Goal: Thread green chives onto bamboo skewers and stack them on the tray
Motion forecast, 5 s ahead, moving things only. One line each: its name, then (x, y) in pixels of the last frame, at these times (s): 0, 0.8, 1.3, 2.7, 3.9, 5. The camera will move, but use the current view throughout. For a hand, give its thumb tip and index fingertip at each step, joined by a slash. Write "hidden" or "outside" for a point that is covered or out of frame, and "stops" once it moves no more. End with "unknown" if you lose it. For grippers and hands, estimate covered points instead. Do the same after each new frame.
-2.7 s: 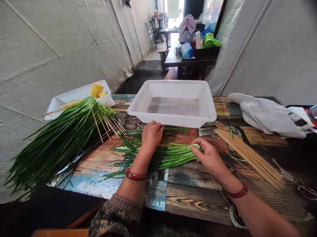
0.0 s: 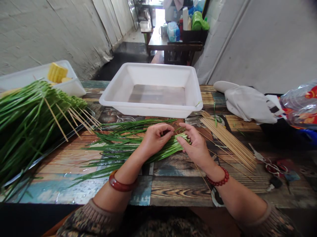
bunch of green chives: (161, 150) (160, 151) (159, 153) (154, 149) (155, 150) (159, 150)
bamboo skewer: (199, 171) (197, 170) (196, 170) (194, 167) (195, 168) (192, 166)
loose green chives: (133, 126) (133, 126) (133, 126) (128, 129) (126, 127) (126, 127)
left hand: (173, 132)/(175, 134) (174, 135)/(176, 138) (175, 138)/(174, 143) (159, 127)/(160, 128) (166, 128)/(169, 127) (163, 127)/(169, 128)
right hand: (178, 138)/(178, 126) (178, 137)/(180, 133) (177, 138)/(179, 134) (176, 138)/(177, 136) (177, 138)/(175, 135) (175, 138)/(172, 135)

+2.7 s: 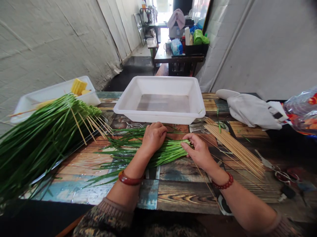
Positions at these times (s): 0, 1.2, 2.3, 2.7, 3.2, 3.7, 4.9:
bunch of green chives: (161, 153) (162, 154) (165, 154) (164, 154) (167, 153) stops
bamboo skewer: (200, 172) (200, 172) (198, 170) (201, 174) (205, 179) (204, 178) (203, 175)
left hand: (165, 132)/(167, 134) (172, 133)/(175, 132) (169, 132)/(174, 133) (168, 134)/(174, 133) (176, 135)/(178, 136) (178, 136)/(179, 138) (180, 137)/(181, 138)
right hand: (182, 143)/(183, 141) (182, 143)/(180, 140) (181, 142)/(178, 140) (182, 143)/(179, 140) (183, 143)/(181, 139) (183, 142)/(180, 139) (184, 142)/(185, 129)

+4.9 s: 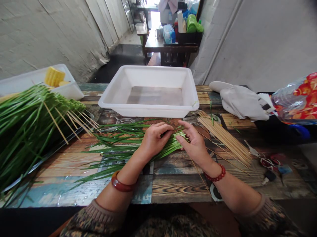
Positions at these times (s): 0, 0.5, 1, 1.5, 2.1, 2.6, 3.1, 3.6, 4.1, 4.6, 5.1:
bunch of green chives: (161, 148) (161, 148) (157, 147) (154, 153) (154, 150) (156, 150) (159, 150) stops
left hand: (173, 131)/(174, 133) (171, 132)/(173, 134) (161, 123)/(164, 123) (159, 132)/(162, 127) (152, 128)/(155, 127) (164, 128)/(167, 127) (169, 131)/(172, 133) (171, 131)/(174, 133) (170, 131)/(174, 134) stops
right hand: (177, 136)/(178, 123) (177, 137)/(177, 129) (177, 137)/(177, 132) (177, 145)/(175, 141) (176, 141)/(175, 137) (175, 139)/(174, 134) (176, 138)/(174, 134) (177, 137)/(175, 133) (177, 138)/(174, 134) (177, 137)/(174, 134) (177, 138)/(177, 128)

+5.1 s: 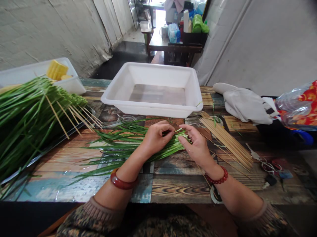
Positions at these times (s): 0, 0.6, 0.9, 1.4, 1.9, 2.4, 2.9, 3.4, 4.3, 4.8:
bunch of green chives: (161, 149) (162, 149) (161, 149) (162, 149) (161, 150) (160, 150) (160, 150) (160, 148) (153, 148) (156, 153)
left hand: (173, 132)/(176, 135) (173, 131)/(176, 135) (173, 131)/(176, 135) (174, 131)/(176, 134) (174, 132)/(176, 137) (175, 134)/(176, 139) (174, 133)/(175, 137) (178, 138)/(175, 143) (185, 132)/(177, 134) (185, 132)/(177, 132)
right hand: (180, 137)/(179, 128) (180, 137)/(176, 133) (180, 137)/(176, 133) (180, 137)/(176, 134) (179, 137)/(177, 134) (180, 138)/(180, 124) (179, 138)/(179, 131) (185, 132)/(180, 127) (187, 134)/(185, 141) (187, 134)/(187, 143)

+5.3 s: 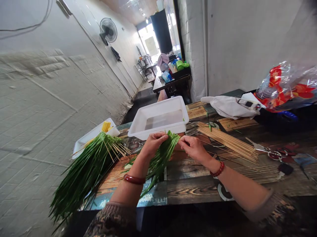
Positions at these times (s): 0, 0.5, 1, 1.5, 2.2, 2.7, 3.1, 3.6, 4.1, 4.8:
bunch of green chives: (161, 157) (161, 158) (163, 160) (166, 158) (133, 151) (156, 170) (154, 171) (156, 168) (155, 169) (153, 171)
bamboo skewer: hidden hidden hidden hidden (162, 162) (189, 185) (190, 182) stops
loose green chives: (133, 160) (133, 160) (133, 160) (133, 160) (133, 160) (133, 160) (143, 151) (152, 136) (145, 146) (145, 146)
left hand: (170, 137)/(169, 141) (174, 143)/(175, 141) (181, 145)/(180, 146) (181, 161)/(179, 143) (123, 164)/(131, 152) (154, 175)/(157, 164) (147, 157)/(146, 146) (151, 140)/(153, 141) (144, 149)/(145, 148) (134, 149)/(135, 151)
right hand: (179, 142)/(180, 148) (178, 142)/(180, 148) (178, 142)/(181, 145) (177, 151)/(180, 152) (144, 138)/(148, 134) (173, 156)/(176, 157) stops

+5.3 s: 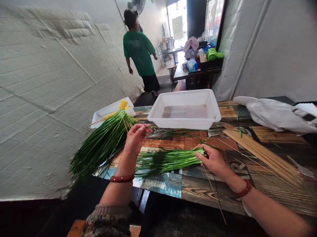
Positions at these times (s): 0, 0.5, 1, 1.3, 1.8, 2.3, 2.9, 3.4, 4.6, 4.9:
bunch of green chives: (169, 159) (168, 160) (171, 158) (177, 157) (185, 153) (184, 154) (186, 155) stops
bamboo skewer: (211, 184) (210, 185) (210, 183) (211, 180) (215, 176) stops
left hand: (146, 127)/(144, 128) (136, 116)/(135, 117) (166, 125)/(169, 123) (186, 136)/(187, 136) (198, 138)/(200, 138) (196, 139)/(196, 139) (195, 137)/(194, 141) (197, 139)/(198, 140) stops
right hand: (196, 153)/(196, 153) (196, 153)/(196, 153) (196, 152)/(195, 150) (197, 151)/(195, 147) (200, 146)/(197, 142) stops

